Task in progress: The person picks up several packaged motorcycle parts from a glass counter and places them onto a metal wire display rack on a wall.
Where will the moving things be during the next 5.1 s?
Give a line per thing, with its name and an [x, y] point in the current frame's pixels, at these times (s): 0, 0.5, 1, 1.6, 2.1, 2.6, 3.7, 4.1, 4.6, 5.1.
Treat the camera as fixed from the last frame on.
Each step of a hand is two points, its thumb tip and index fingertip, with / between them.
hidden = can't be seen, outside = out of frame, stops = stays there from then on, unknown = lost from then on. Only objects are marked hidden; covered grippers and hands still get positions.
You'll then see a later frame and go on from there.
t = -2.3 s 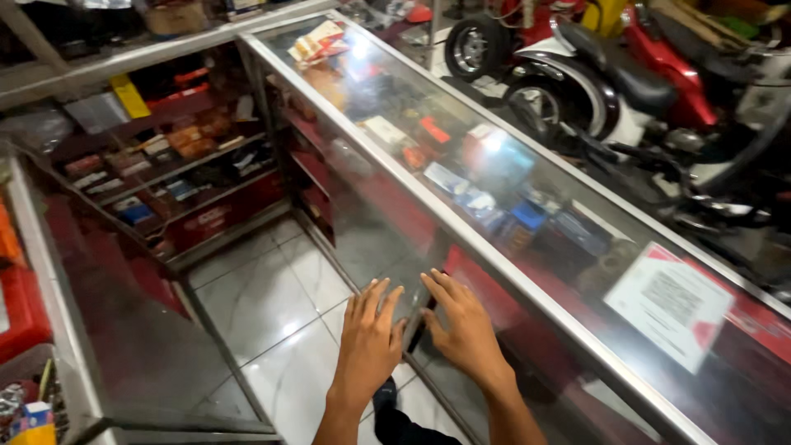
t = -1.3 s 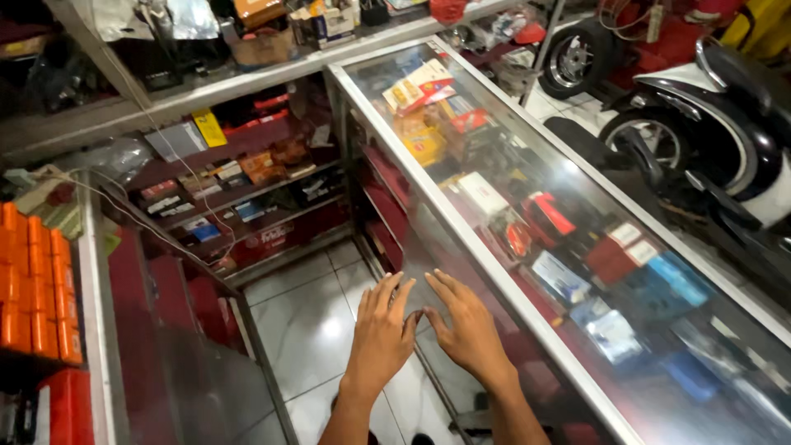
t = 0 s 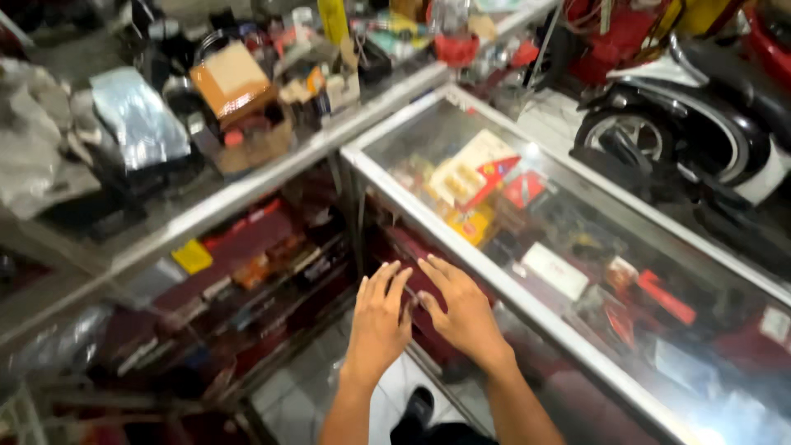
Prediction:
red and white blister pack of yellow rollers: [473, 172] [473, 172] [473, 172] [474, 170] [485, 185] [496, 195] [617, 436] outside outside outside
left hand: [411, 302]/[407, 268] [435, 230]/[443, 192] [441, 191]/[447, 158] [447, 170]/[444, 134] [466, 152]/[475, 140] [485, 148]/[485, 160] [590, 407]/[616, 403] outside outside outside
right hand: [422, 296]/[422, 261] [448, 223]/[453, 193] [452, 194]/[471, 170] [443, 184]/[481, 161] [473, 176]/[504, 159] [483, 203]/[490, 190] outside outside outside outside

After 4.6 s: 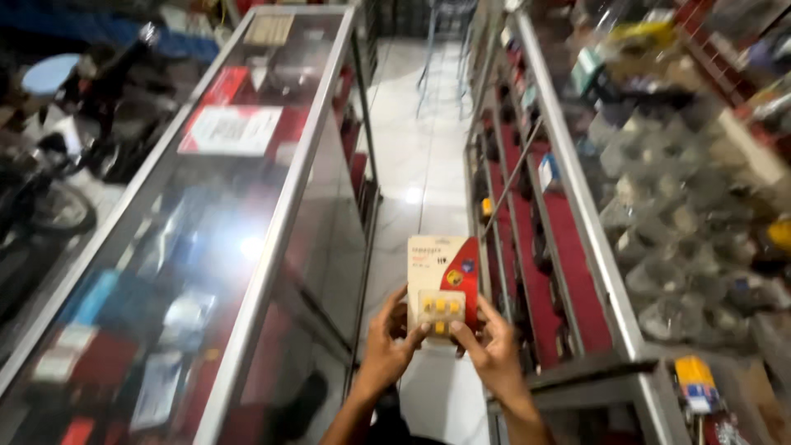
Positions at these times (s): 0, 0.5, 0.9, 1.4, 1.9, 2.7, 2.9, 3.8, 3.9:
red and white blister pack of yellow rollers: [442, 289] [428, 187] [449, 137] [493, 73] [513, 56] [483, 0] outside outside outside
left hand: [430, 323]/[415, 281] [418, 222]/[420, 197] [441, 177]/[440, 145] [482, 106]/[481, 82] [504, 87]/[503, 63] [476, 30]/[477, 13] [464, 23]/[464, 7] outside outside
right hand: [456, 324]/[462, 292] [439, 220]/[467, 183] [452, 177]/[461, 153] [490, 114]/[501, 90] [511, 91]/[520, 73] [482, 29]/[491, 14] [471, 18]/[479, 6] outside outside

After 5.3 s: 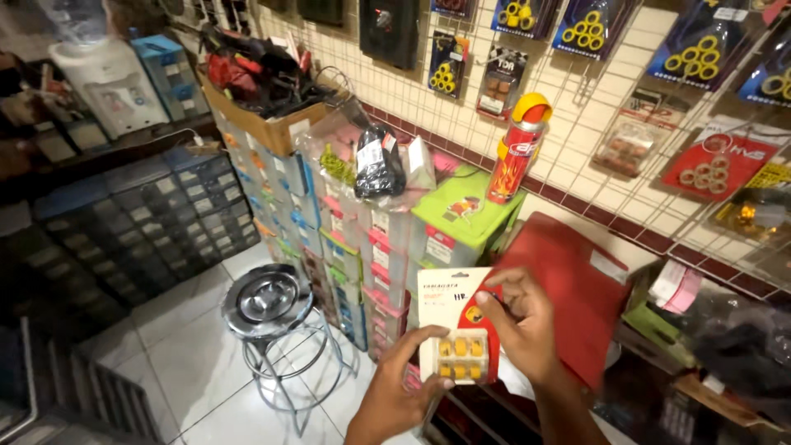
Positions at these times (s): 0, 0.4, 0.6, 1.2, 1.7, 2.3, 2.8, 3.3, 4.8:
red and white blister pack of yellow rollers: [459, 325] [479, 242] [500, 189] outside outside outside outside outside outside
left hand: [450, 382]/[443, 334] [462, 286]/[463, 243] [481, 231]/[483, 191] [508, 5]/outside outside outside outside outside outside
right hand: [483, 296]/[490, 285] [513, 227]/[523, 210] [537, 179]/[550, 160] outside outside outside outside outside outside

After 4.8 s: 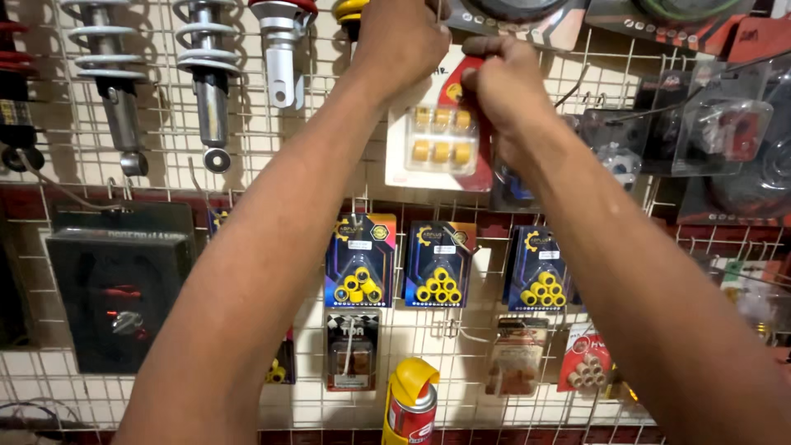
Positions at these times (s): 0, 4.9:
red and white blister pack of yellow rollers: [440, 119] [435, 158]
left hand: [441, 29]/[438, 20] [425, 123]/[411, 105]
right hand: [475, 74]/[466, 49] [529, 173]/[521, 125]

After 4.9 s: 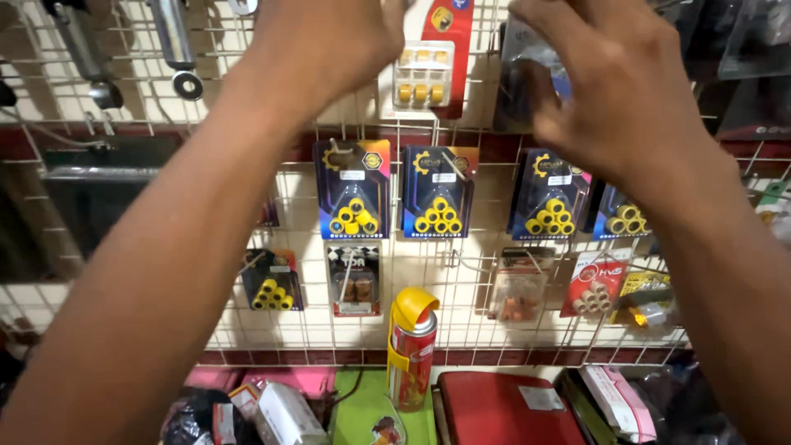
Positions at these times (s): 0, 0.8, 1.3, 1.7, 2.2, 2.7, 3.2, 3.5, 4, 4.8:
left hand: [407, 22]/outside [425, 344]/[429, 278] outside unknown
right hand: [529, 79]/[518, 12] [498, 341]/[483, 283] outside unknown

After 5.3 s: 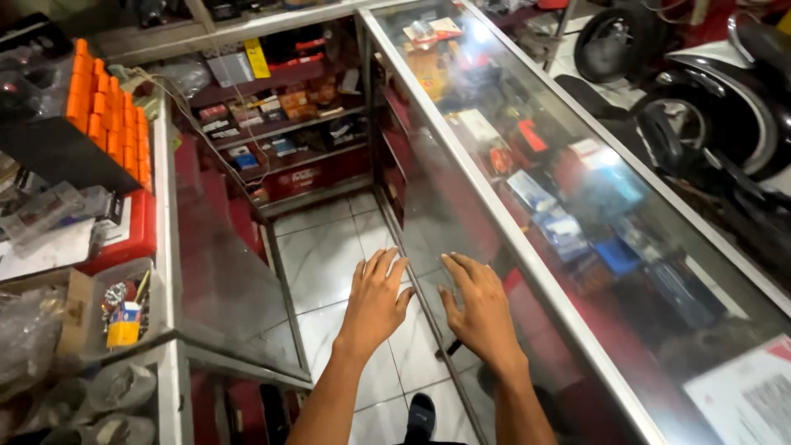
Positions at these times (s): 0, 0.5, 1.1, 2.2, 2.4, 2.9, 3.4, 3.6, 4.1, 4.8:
left hand: [411, 292]/[404, 260] [372, 214]/[362, 184] [330, 133]/[322, 107] [308, 50]/[304, 31] [327, 36]/[325, 16] [367, 15]/outside [394, 5]/outside [405, 8]/outside [416, 4]/outside outside
right hand: [443, 290]/[446, 257] [404, 204]/[404, 179] [349, 120]/[351, 99] [324, 33]/[326, 17] [340, 22]/[344, 7] [378, 17]/[386, 3] [397, 10]/outside [399, 13]/outside [393, 6]/outside [402, 13]/[413, 7]

